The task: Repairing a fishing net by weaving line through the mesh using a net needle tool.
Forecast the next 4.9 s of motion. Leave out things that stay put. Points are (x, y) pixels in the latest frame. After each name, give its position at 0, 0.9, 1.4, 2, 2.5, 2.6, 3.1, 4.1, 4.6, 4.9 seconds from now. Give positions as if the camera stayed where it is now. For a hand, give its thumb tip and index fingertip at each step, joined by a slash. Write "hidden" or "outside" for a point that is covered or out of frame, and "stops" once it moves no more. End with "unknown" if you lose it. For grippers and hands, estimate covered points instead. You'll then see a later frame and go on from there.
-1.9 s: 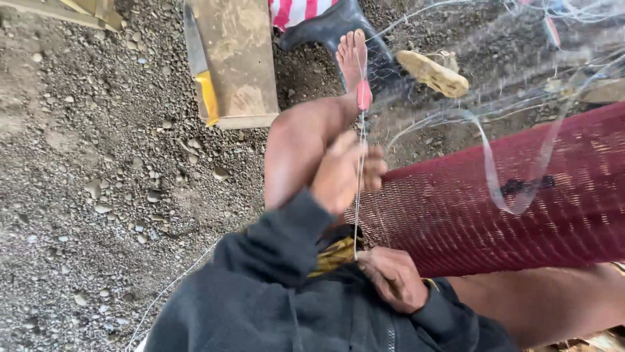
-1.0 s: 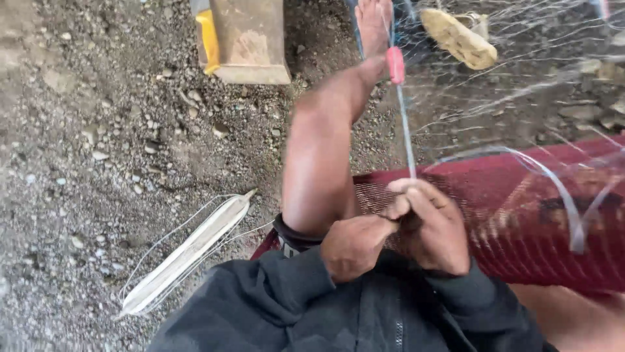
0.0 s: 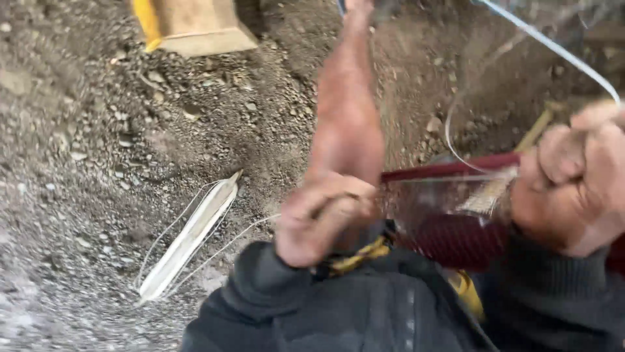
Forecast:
thin wooden measuring stick: hidden hidden (414, 263) (429, 158) (452, 94) (451, 91) (430, 75) (392, 83) (364, 115) hidden
fishing net with edge line and pink float: (552, 44) (429, 138) (514, 110) (434, 87) (414, 61) (417, 56) (418, 55) (387, 72) (374, 48) (332, 108)
left hand: (364, 205)/(375, 197) (364, 230)/(362, 227) (366, 215)/(373, 211) (408, 91)/(418, 85) (410, 34)/(415, 22) (409, 30)/(414, 17) (403, 23)/(407, 12) (364, 24)/(368, 19) (335, 50)/(339, 42) (367, 231)/(384, 230)
right hand: (592, 124)/(583, 131) (512, 104)/(514, 142) (519, 136)/(493, 139) (489, 172)/(468, 177) (478, 166)/(461, 159) (484, 167)/(469, 155) (474, 166)/(463, 157) (430, 153)/(413, 161) (416, 118)/(396, 126) (413, 49)/(391, 74)

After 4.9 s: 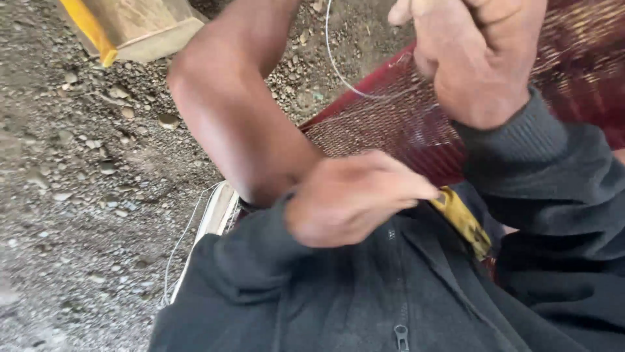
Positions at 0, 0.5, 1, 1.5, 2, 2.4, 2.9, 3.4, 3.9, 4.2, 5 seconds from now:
blue net needle: hidden hidden hidden (452, 202) (318, 91) (477, 4) outside (392, 61) outside outside hidden
fishing net with edge line and pink float: (342, 73) (341, 80) (382, 84) (470, 5) outside outside outside outside outside outside outside
left hand: (408, 189)/(426, 184) (407, 210)/(416, 204) (401, 201)/(394, 205) (426, 227)/(427, 213) (357, 121)/(384, 92) (495, 66)/(482, 50) (363, 100)/(387, 81) (443, 120)/outside outside outside unknown
right hand: outside/(398, 21) (422, 50)/(428, 53) (448, 54)/(440, 42) (491, 34)/(470, 54) (463, 6)/(447, 23) outside outside (497, 4)/(479, 26) outside/(474, 17) outside/(459, 12) outside/(423, 5)

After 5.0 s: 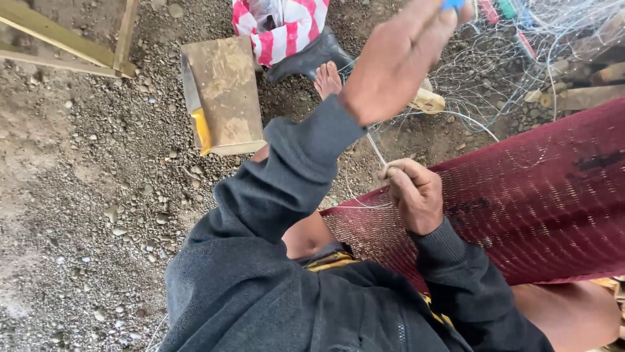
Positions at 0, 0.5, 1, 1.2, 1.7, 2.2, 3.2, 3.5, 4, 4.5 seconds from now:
blue net needle: (451, 5) (377, 164) (369, 154) (372, 172) (343, 139) (366, 190) (473, 297) (362, 172) (382, 148) (335, 170)
fishing net with edge line and pink float: (374, 147) (377, 139) (382, 170) (381, 153) (375, 145) (375, 143) (374, 153) (378, 155) (381, 171) (375, 153)
left hand: (444, 25)/(459, 0) (363, 169)/(367, 136) (373, 156)/(378, 155) (356, 176)/(372, 168) (357, 158)/(368, 157) (372, 193)/(379, 187) outside (354, 165)/(367, 156) (385, 160)/(390, 154) (344, 180)/(354, 176)
right hand: (393, 167)/(382, 174) (403, 174)/(391, 179) (398, 189)/(387, 194) (398, 190)/(387, 196) (397, 183)/(386, 191) (395, 180)/(384, 186) (391, 185)/(383, 192) (398, 183)/(389, 187) (393, 184)/(385, 190) (391, 182)/(380, 189)

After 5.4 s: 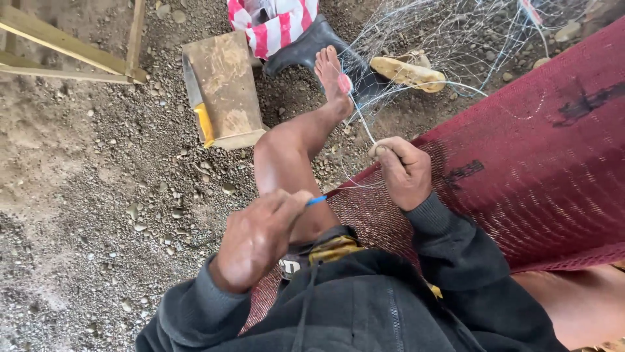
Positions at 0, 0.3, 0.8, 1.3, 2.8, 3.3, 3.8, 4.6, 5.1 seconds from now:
blue net needle: (313, 201) (404, 326) (346, 148) (361, 141) (330, 190) (325, 167) (356, 192) (329, 219) (393, 253)
fishing net with edge line and pink float: (362, 119) (355, 124) (355, 125) (344, 114) (352, 128) (351, 128) (352, 127) (352, 131) (349, 132)
left hand: (285, 236)/(310, 202) (393, 335)/(423, 335) (336, 152)/(345, 126) (359, 138)/(363, 131) (344, 219)/(360, 193) (335, 174)/(343, 170) (364, 197)/(380, 189) (333, 228)/(343, 222) (386, 266)/(400, 245)
right hand: (380, 148)/(370, 155) (378, 153)/(367, 158) (376, 153)/(367, 159) (371, 158)/(364, 163) (370, 156)/(361, 162) (372, 158)/(363, 162) (372, 157)/(362, 161) (368, 159)/(361, 167) (368, 165)/(359, 170)

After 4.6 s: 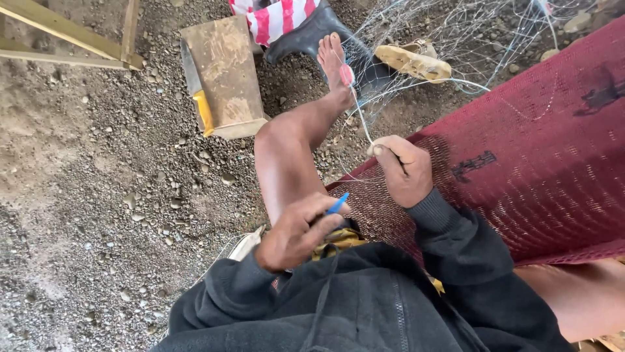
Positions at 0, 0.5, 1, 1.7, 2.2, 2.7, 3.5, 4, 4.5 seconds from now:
blue net needle: (336, 205) (403, 241) (444, 222) (385, 133) (382, 133) (388, 125) (332, 188) (489, 340) (367, 138)
fishing net with edge line and pink float: (361, 115) (358, 117) (354, 111) (370, 102) (370, 101) (365, 97) (361, 107) stops
left hand: (340, 215)/(350, 209) (395, 254)/(410, 233) (417, 222)/(427, 214) (378, 136)/(388, 130) (375, 135)/(384, 128) (381, 129)/(381, 105) (331, 197)/(335, 166) (453, 322)/(468, 319) (358, 138)/(360, 114)
right hand: (377, 146)/(370, 154) (377, 151)/(367, 157) (373, 148)/(365, 150) (401, 131)/(389, 137) (401, 131)/(390, 137) (397, 133)/(387, 139) (386, 141)/(373, 144) stops

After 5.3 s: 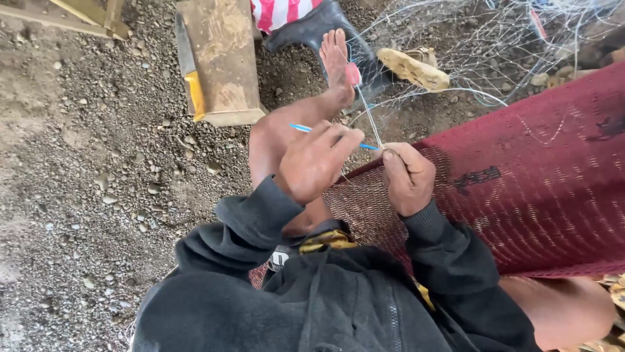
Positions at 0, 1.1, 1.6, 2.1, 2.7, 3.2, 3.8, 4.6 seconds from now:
blue net needle: (334, 137) (304, 183) (360, 253) (381, 134) (342, 140) (364, 140) (380, 139) (340, 111)
fishing net with edge line and pink float: (369, 115) (363, 115) (368, 117) (359, 104) (365, 116) (369, 119) (375, 115) (381, 113)
left hand: (347, 146)/(362, 140) (288, 201)/(304, 176) (345, 259)/(359, 272) (369, 142)/(380, 118) (333, 133)/(346, 132) (348, 146)/(356, 129) (371, 149)/(379, 136) (353, 127)/(356, 127)
right hand: (387, 151)/(375, 151) (382, 152)/(372, 152) (388, 152)/(374, 154) (387, 154)/(375, 155) (384, 154)/(372, 155) (391, 155)/(377, 155) (404, 151)/(392, 149) (411, 146)/(400, 144)

